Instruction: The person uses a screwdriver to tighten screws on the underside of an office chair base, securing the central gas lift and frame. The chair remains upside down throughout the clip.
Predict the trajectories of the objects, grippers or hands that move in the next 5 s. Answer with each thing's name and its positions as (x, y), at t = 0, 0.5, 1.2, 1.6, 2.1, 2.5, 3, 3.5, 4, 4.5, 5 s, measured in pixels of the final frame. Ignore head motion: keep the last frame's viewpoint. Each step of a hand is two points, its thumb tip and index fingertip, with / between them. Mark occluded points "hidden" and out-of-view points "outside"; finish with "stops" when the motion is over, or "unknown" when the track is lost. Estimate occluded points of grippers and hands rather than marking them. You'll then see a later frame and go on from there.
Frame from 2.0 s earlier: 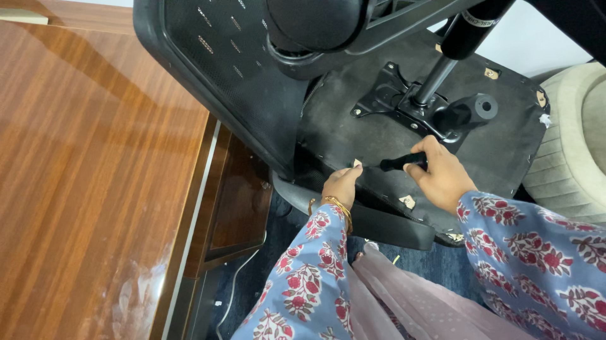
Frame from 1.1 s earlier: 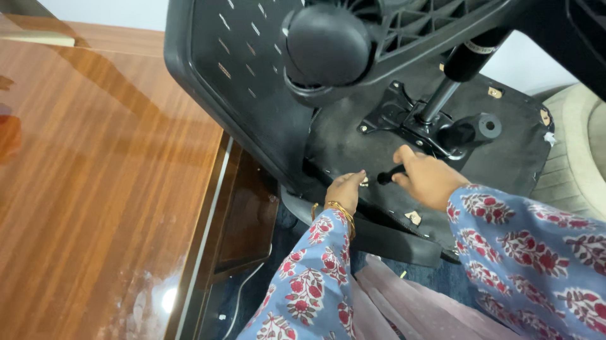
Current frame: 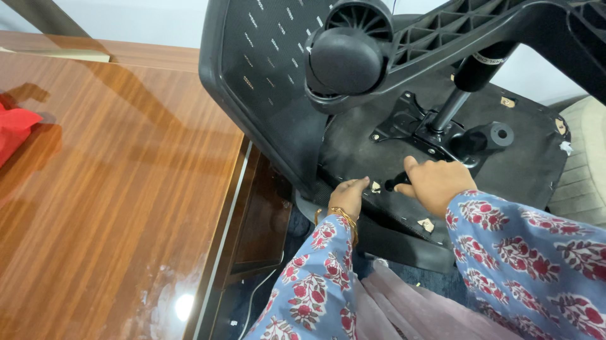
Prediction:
left hand: (366, 178)/(367, 184) (366, 179)/(363, 183) (368, 180)/(366, 184) (374, 176)/(375, 183) (376, 184)/(374, 188) (377, 159)/(373, 165) (377, 163)/(373, 167) (379, 166)/(374, 171) (377, 172)/(373, 178) (372, 172)/(369, 176) (377, 183)/(375, 188)
right hand: (397, 189)/(420, 173) (413, 194)/(409, 169) (416, 193)/(402, 175) (406, 188)/(411, 167) (401, 192)/(397, 165) (409, 193)/(404, 170) (408, 196)/(398, 177) (428, 199)/(399, 184) (405, 193)/(418, 174) (399, 188)/(419, 174) (408, 186)/(414, 162)

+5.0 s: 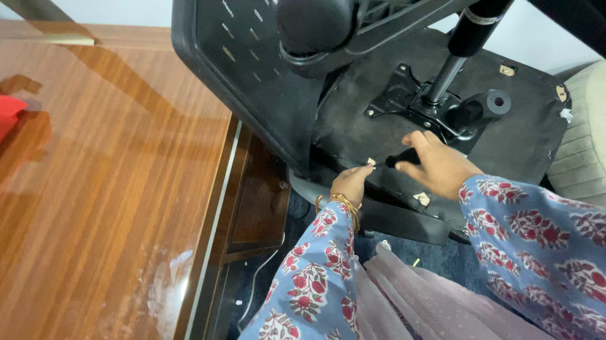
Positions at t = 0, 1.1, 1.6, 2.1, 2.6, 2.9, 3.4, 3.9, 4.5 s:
black-handled screwdriver: (399, 159) (401, 161) (409, 166) (415, 175) (399, 171) (398, 168) (399, 171) (407, 168) (404, 160)
left hand: (370, 165)/(369, 170) (368, 164)/(366, 170) (360, 164)/(360, 170) (371, 152)/(369, 158) (368, 150)/(361, 153) (370, 157)/(364, 161) (379, 150)/(376, 155) (376, 148)/(375, 153) (354, 150)/(361, 162)
right hand: (400, 166)/(406, 141) (419, 173)/(406, 149) (416, 169)/(430, 152) (424, 182)/(437, 165) (397, 181)/(404, 159) (399, 174)/(411, 155) (403, 182)/(406, 158) (419, 179)/(443, 163) (405, 161)/(435, 165)

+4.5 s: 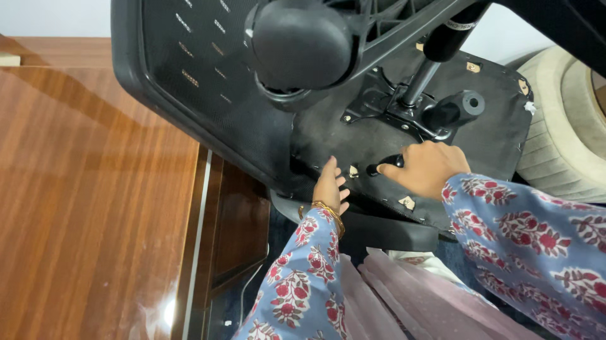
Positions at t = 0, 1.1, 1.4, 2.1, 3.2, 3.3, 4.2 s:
black-handled screwdriver: (381, 167) (381, 167) (383, 171) (384, 173) (367, 176) (368, 176) (379, 178)
left hand: (331, 159)/(338, 169) (320, 151)/(343, 160) (318, 149)/(341, 159) (336, 150)/(347, 162) (338, 145)/(345, 158) (339, 144)/(346, 157) (348, 146)/(354, 159)
right hand: (382, 169)/(412, 170) (390, 172)/(396, 145) (392, 178)/(387, 147) (400, 184)/(396, 155) (376, 181)/(361, 167) (368, 184)/(366, 170) (384, 186)/(384, 162)

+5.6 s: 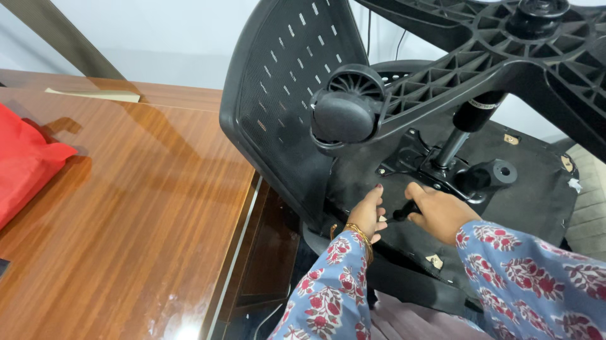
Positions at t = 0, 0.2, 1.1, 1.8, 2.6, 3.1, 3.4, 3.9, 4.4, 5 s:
black-handled screwdriver: (403, 212) (403, 216) (395, 209) (404, 208) (394, 221) (401, 221) (404, 218) (407, 219) (406, 225) (403, 215)
left hand: (380, 186)/(382, 201) (380, 186)/(382, 201) (376, 188)/(378, 202) (381, 182)/(383, 197) (385, 180)/(386, 193) (387, 179)/(388, 192) (391, 179)/(393, 193) (394, 180)/(397, 195) (389, 179)/(392, 193) (384, 189)/(386, 203)
right hand: (412, 219)/(412, 195) (421, 223)/(406, 205) (397, 214)/(410, 196) (402, 210)/(419, 197) (418, 230)/(397, 210) (419, 236)/(411, 212) (416, 233)/(412, 210) (411, 231)/(414, 207) (410, 234)/(423, 216) (408, 221)/(430, 206)

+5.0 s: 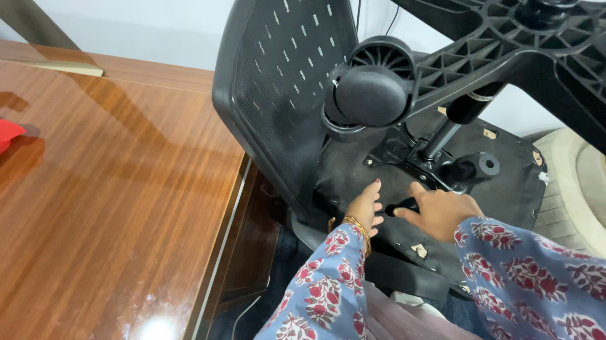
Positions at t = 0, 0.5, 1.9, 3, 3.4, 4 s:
left hand: (378, 181)/(378, 195) (375, 181)/(375, 196) (385, 175)/(385, 189) (388, 187)/(388, 201) stops
right hand: (403, 214)/(424, 199) (417, 219)/(402, 189) (407, 226)/(411, 204) (402, 224)/(408, 201) (416, 234)/(408, 205) (410, 233)/(408, 209)

